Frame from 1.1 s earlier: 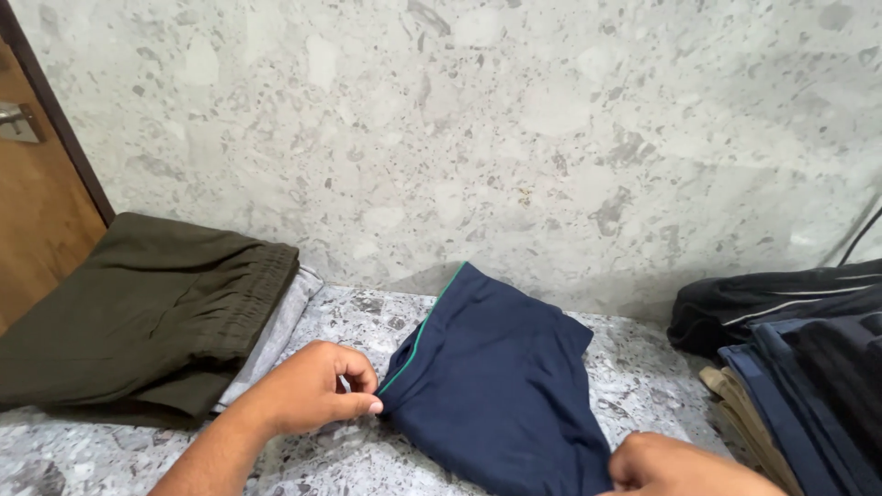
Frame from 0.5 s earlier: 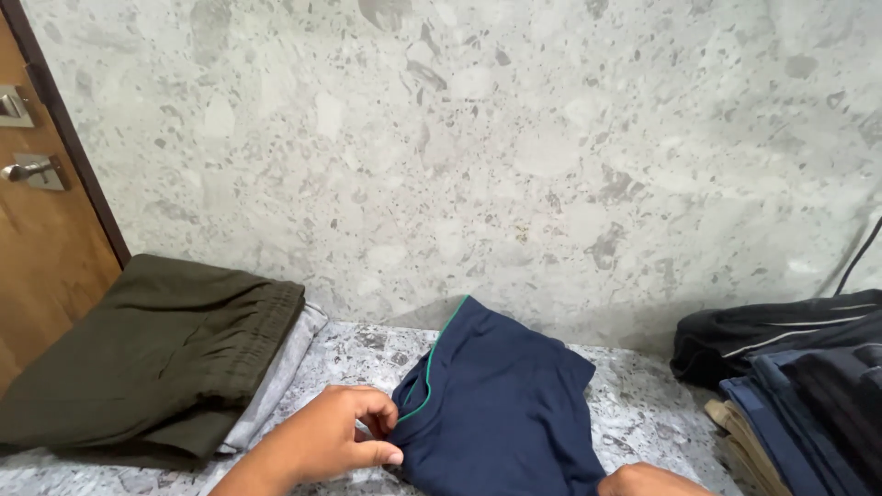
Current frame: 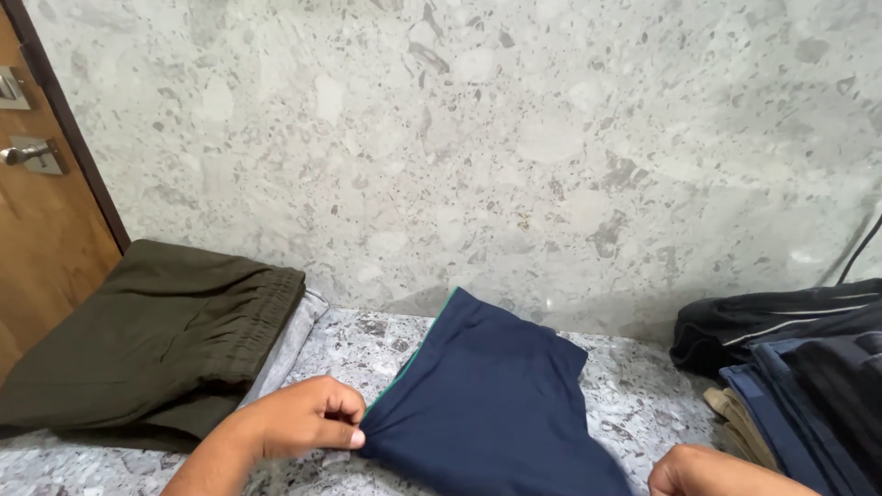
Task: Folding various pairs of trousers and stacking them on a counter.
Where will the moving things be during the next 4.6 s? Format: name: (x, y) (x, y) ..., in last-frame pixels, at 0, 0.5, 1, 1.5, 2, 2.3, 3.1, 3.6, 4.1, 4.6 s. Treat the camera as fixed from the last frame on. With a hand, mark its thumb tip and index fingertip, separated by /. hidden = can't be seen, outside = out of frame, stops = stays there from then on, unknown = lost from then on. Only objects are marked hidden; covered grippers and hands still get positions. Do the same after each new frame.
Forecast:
navy trousers with green piping: (489, 404) (487, 405) (476, 387) (286, 346) (78, 332) (113, 340) (80, 346) stops
black trousers with white stripes: (772, 321) (772, 321) (772, 321) hidden hidden hidden (750, 341) (701, 315) (482, 266) (397, 382)
left hand: (356, 440)/(335, 437) (410, 404)/(395, 380) (390, 403)/(417, 366) (118, 405)/(180, 325) outside (85, 323)/(54, 278) (162, 339)/(146, 301) (163, 340)/(146, 304) (140, 319)/(132, 287) (380, 398)/(341, 347)
right hand: (649, 494)/outside (561, 423)/(578, 379) (547, 380)/(523, 380) (403, 345)/(400, 275) (165, 322)/(198, 247) (242, 376)/(250, 304) (703, 371)/(687, 316) (681, 268)/(683, 268) (555, 247)/(571, 193) (436, 382)/(443, 355)

